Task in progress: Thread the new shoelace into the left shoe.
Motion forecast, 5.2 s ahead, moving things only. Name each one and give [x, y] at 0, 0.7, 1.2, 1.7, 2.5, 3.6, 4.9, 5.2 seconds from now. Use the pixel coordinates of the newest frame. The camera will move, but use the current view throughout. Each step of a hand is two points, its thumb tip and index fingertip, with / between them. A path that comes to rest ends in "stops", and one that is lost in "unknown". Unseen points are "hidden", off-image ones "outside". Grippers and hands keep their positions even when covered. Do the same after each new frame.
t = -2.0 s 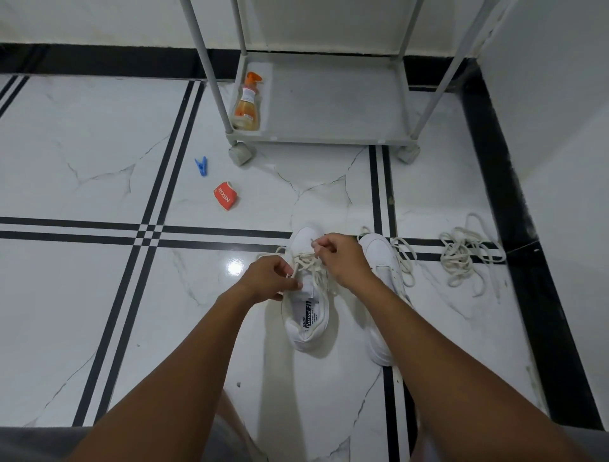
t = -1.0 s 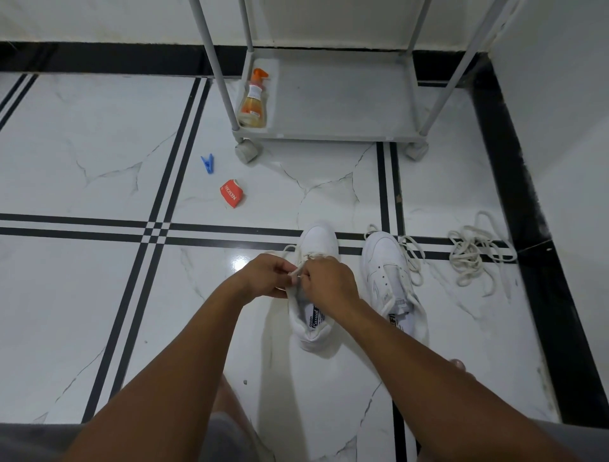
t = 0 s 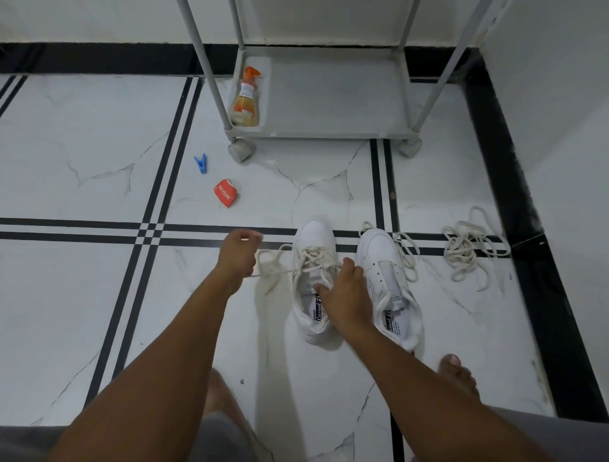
off-white shoelace: [290, 262] [288, 258] [296, 265] [293, 269] [315, 263] [321, 267] [303, 264] [296, 265]
left hand: [258, 234]/[263, 244] [252, 203]/[247, 216] [275, 281]/[271, 279] [271, 269]/[269, 271] [323, 271]/[325, 273] [318, 267]/[319, 267] [292, 295]/[255, 273] [288, 292]/[271, 292]
right hand: [316, 286]/[344, 265] [320, 283]/[337, 278] [320, 282]/[337, 276] [317, 276]/[330, 273] [335, 272]/[337, 287] [324, 272]/[321, 278] [350, 250]/[344, 247] [308, 261]/[329, 279]

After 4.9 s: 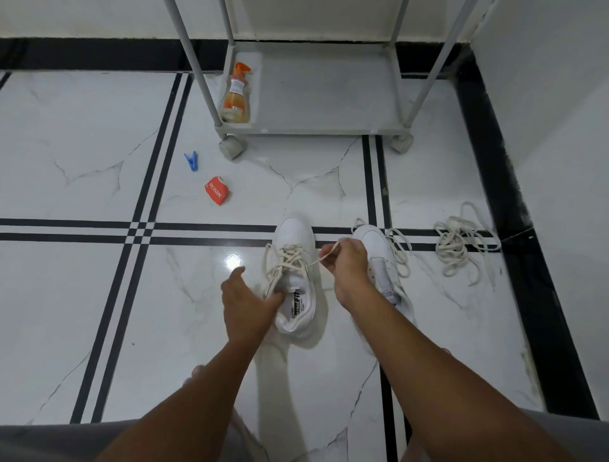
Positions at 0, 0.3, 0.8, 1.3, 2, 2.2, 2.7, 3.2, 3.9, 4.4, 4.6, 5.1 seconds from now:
left hand: [284, 291]/[246, 270] [280, 289]/[264, 289] [280, 286]/[270, 290] [282, 284]/[270, 289] [279, 226]/[270, 225] [289, 248]/[298, 243] [294, 225]/[304, 237] [271, 210]/[283, 218] [303, 269]/[303, 267] [308, 271]/[307, 269] stops
right hand: [341, 246]/[335, 243] [299, 258]/[320, 275] [300, 255]/[318, 270] [319, 211]/[330, 225] [302, 223]/[286, 239] [296, 220]/[288, 233] [285, 255]/[285, 266] [297, 242]/[308, 240] [312, 276]/[314, 270] [313, 277]/[315, 268] [312, 277]/[315, 268] [323, 273]/[314, 270]

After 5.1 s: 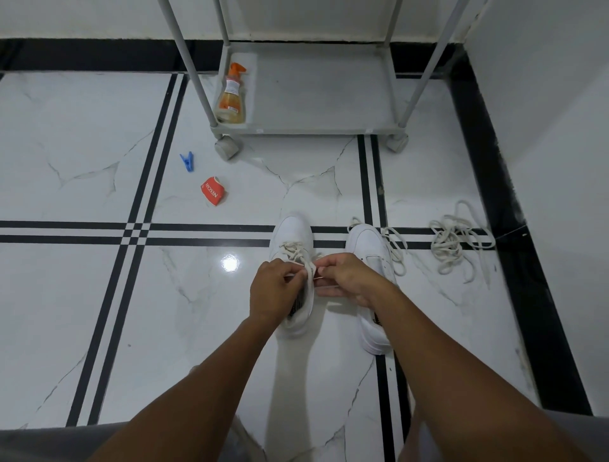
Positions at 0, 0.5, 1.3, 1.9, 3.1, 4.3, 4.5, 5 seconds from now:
left hand: [301, 272]/[303, 272] [300, 272]/[299, 274] [293, 289]/[266, 256] [278, 289]/[266, 267] [278, 285]/[263, 263] [282, 276]/[274, 273] [276, 271]/[275, 272] [272, 266]/[282, 271]
right hand: [319, 272]/[311, 269] [310, 270]/[308, 269] [319, 254]/[317, 257] [318, 228]/[317, 249] [316, 284]/[331, 280] [314, 236]/[309, 238] [290, 239]/[284, 242] [289, 268]/[293, 273]

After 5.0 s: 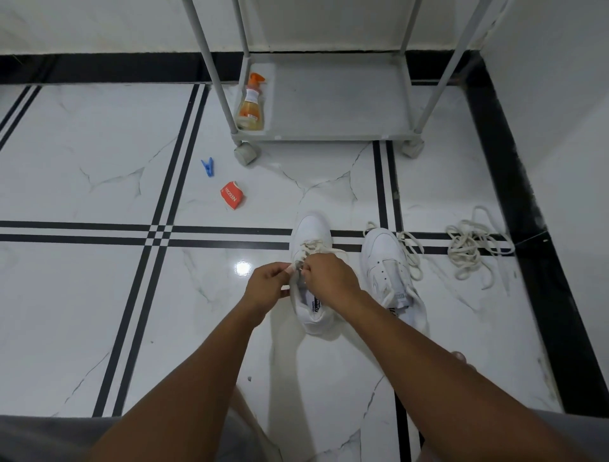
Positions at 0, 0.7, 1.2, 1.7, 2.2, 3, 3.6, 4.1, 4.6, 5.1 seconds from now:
off-white shoelace: [312, 251] [311, 250] [317, 252] [316, 258] [321, 260] [317, 258] [310, 263] [307, 264] stops
left hand: [290, 268]/[299, 273] [296, 270]/[300, 272] [283, 265]/[300, 270] [291, 263]/[294, 271] [298, 260]/[300, 283] [290, 237]/[295, 243] [312, 231]/[317, 237] [314, 237]/[316, 240] [304, 247]/[300, 259] [272, 249]/[277, 258]
right hand: [306, 270]/[310, 275] [309, 267]/[309, 271] [308, 263]/[306, 268] [326, 276]/[337, 257] [333, 283]/[349, 271] [329, 277]/[342, 270] [318, 245]/[314, 240] [310, 244]/[318, 240] [317, 242]/[317, 238] [354, 238]/[341, 243]

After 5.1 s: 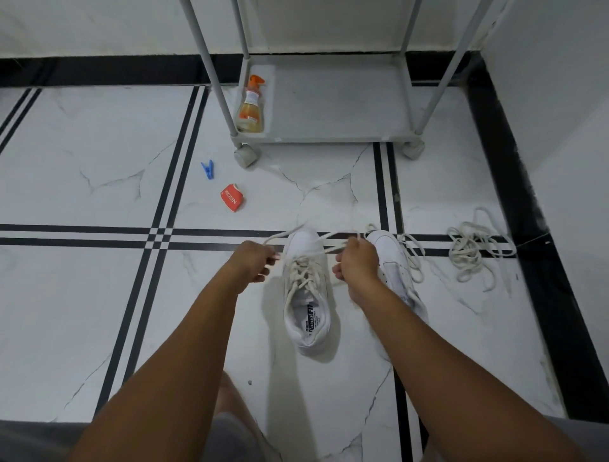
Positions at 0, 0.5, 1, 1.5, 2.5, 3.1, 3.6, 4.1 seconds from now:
left hand: [272, 252]/[277, 262] [288, 284]/[285, 289] [289, 254]/[301, 259] [306, 260]/[306, 261] [300, 248]/[301, 251] [305, 253]/[303, 261] [281, 256]/[285, 264] [273, 271]/[277, 278]
right hand: [355, 241]/[341, 246] [317, 276]/[314, 279] [317, 253]/[308, 255] [312, 258]/[305, 253] [299, 258]/[311, 275] [306, 264]/[310, 254] [328, 254]/[331, 262] [333, 272]/[337, 274]

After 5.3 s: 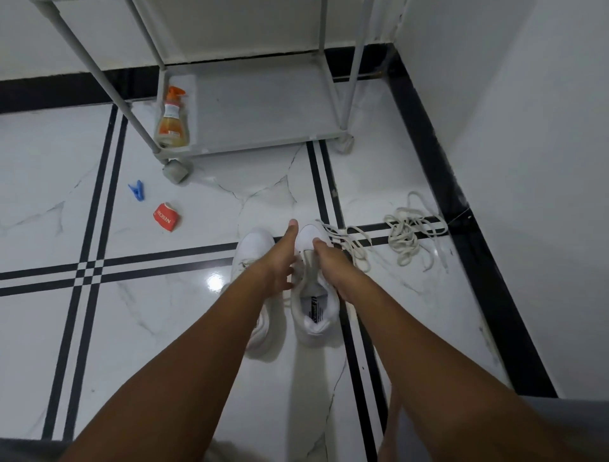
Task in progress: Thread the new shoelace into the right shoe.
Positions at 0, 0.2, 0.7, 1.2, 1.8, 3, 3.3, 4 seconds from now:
white sneaker: [314, 281] [292, 285] [272, 295] [290, 289] [285, 296] stops
off-white shoelace: [350, 243] [350, 243] [350, 243] [342, 242] [280, 255] [269, 249] [267, 255] [256, 265]
left hand: [297, 222]/[310, 246] [282, 232]/[287, 268] [247, 243]/[255, 269] [264, 232]/[264, 243] [269, 246]/[274, 245] [263, 235]/[279, 253] [261, 246]/[262, 252] [277, 277]/[277, 280]
right hand: [315, 238]/[315, 252] [287, 250]/[284, 261] [275, 256]/[280, 254] [347, 282]/[346, 278] [275, 235]/[271, 236] [274, 247]/[264, 243] [271, 245]/[263, 234] [282, 270]/[283, 273]

